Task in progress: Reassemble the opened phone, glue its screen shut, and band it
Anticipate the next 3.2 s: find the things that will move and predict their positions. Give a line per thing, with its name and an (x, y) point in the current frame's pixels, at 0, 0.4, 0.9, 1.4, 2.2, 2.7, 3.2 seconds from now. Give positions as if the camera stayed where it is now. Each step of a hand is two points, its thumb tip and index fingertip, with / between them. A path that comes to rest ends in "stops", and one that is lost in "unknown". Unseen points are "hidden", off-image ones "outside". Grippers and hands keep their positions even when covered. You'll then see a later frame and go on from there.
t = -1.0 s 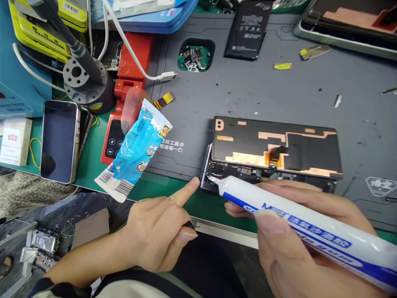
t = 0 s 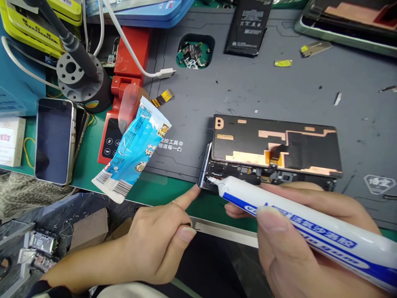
white and blue glue tube: (310, 228) (310, 228) (310, 231) (308, 232) (310, 235) (311, 224) (320, 217)
left hand: (189, 231)/(190, 239) (184, 224)/(186, 238) (183, 222)/(186, 236) stops
right hand: (246, 205)/(263, 194) (248, 209)/(264, 196) (247, 210)/(262, 200) (247, 211)/(262, 201) (253, 212)/(263, 203) (256, 209)/(265, 198) (272, 205)/(275, 196)

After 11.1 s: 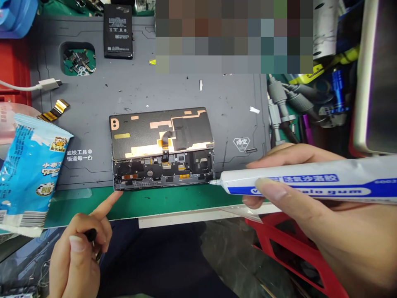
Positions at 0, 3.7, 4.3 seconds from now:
white and blue glue tube: (308, 183) (320, 154) (322, 154)
right hand: (251, 179)/(247, 172) (253, 156)/(262, 148) (254, 153)/(261, 146)

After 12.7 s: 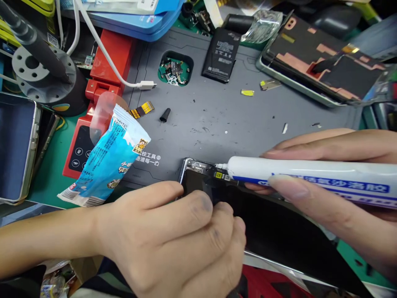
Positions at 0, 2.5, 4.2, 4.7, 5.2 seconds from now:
white and blue glue tube: (316, 180) outside hidden outside outside
black phone screen with copper-taped back: (267, 232) hidden (284, 222) (281, 223) (273, 222)
right hand: (265, 182)/(261, 164) (315, 184)/(316, 173) unknown

